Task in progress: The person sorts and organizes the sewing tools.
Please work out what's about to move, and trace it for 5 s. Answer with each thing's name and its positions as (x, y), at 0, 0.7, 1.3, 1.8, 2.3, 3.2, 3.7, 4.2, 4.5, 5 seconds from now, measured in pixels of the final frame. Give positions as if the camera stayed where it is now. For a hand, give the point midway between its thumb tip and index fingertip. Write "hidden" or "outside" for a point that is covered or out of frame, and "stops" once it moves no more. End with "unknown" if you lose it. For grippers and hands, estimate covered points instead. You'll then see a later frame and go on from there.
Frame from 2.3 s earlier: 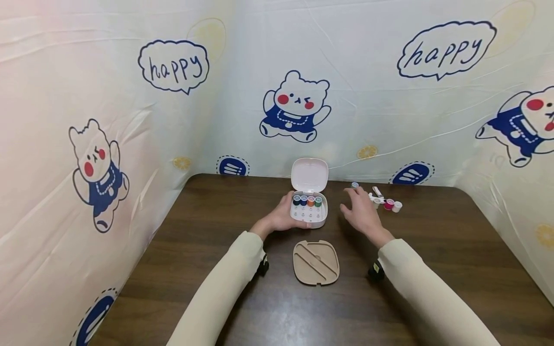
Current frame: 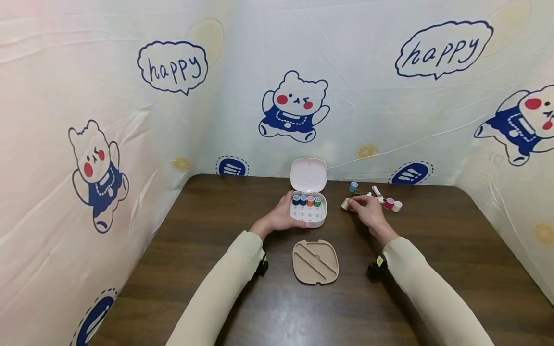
beige thread spool: (345, 204) (331, 203) (324, 203) (315, 203) (307, 204) (298, 208) stops
right hand: (341, 200) (326, 199) (320, 199) (309, 200) (300, 202) (291, 205) (288, 205) (288, 204) (293, 205) (302, 207)

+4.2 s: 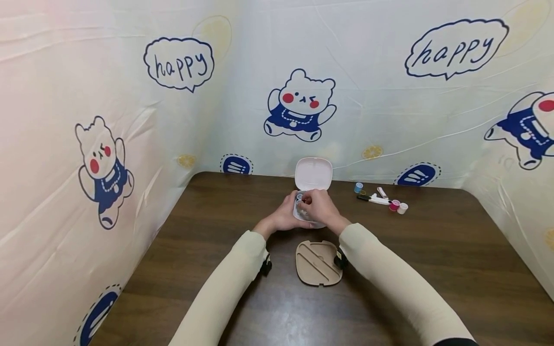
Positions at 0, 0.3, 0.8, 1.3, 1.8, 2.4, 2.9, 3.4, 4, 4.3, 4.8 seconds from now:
white thread spool: (403, 209) (403, 209) (403, 209) (403, 209) (403, 209) (403, 209) (403, 209) (403, 208) (401, 210) (399, 213) (380, 214)
right hand: (292, 203) (297, 204) (306, 207) (324, 210) (345, 212) (371, 215) (396, 211) (399, 205) (395, 206) (394, 208) (377, 210)

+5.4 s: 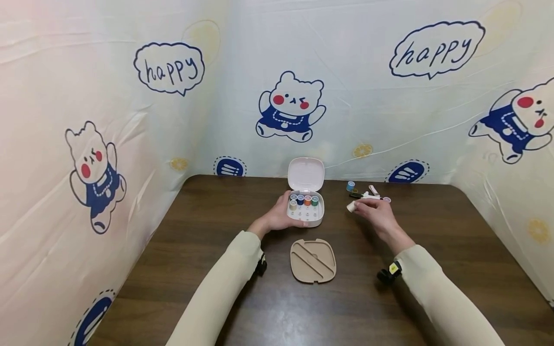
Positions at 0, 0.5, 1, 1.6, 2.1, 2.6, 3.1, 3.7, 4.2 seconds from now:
white thread spool: (351, 207) (334, 206) (321, 204) (309, 202) (304, 204) stops
right hand: (348, 202) (330, 201) (317, 199) (303, 198) (297, 200) (295, 202) (293, 204) (292, 205) (297, 204)

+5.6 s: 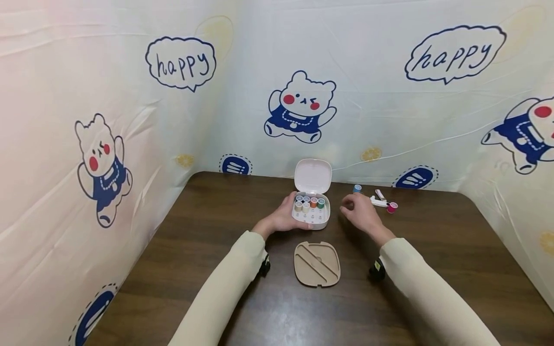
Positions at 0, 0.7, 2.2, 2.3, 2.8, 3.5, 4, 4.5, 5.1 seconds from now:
light blue thread spool: (357, 189) (357, 189) (340, 198) (339, 201) (336, 203) (330, 203) (318, 206) (314, 208) (313, 209)
right hand: (334, 206) (353, 189) (336, 195) (335, 197) (331, 199) (324, 199) (311, 203) (307, 207) (305, 207)

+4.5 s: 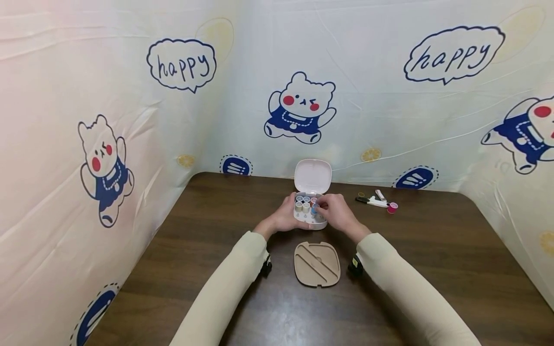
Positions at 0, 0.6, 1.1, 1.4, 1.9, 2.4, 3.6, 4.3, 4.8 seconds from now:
pink thread spool: (392, 208) (392, 208) (392, 208) (392, 208) (392, 208) (392, 208) (392, 207) (388, 209) (378, 211)
right hand: (307, 207) (305, 207) (304, 206) (307, 205) (329, 206) (352, 209) (390, 205) (382, 204) (374, 206)

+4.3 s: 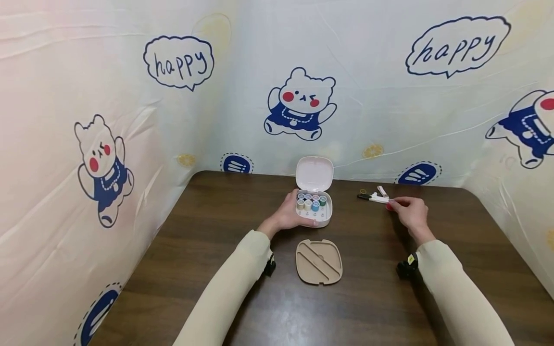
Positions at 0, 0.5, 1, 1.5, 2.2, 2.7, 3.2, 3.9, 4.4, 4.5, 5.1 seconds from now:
pink thread spool: (390, 206) (380, 208) (364, 206) (349, 205) (329, 204) (325, 205) stops
right hand: (384, 200) (376, 203) (361, 201) (345, 201) (323, 199) (317, 201) (314, 202) (314, 206) stops

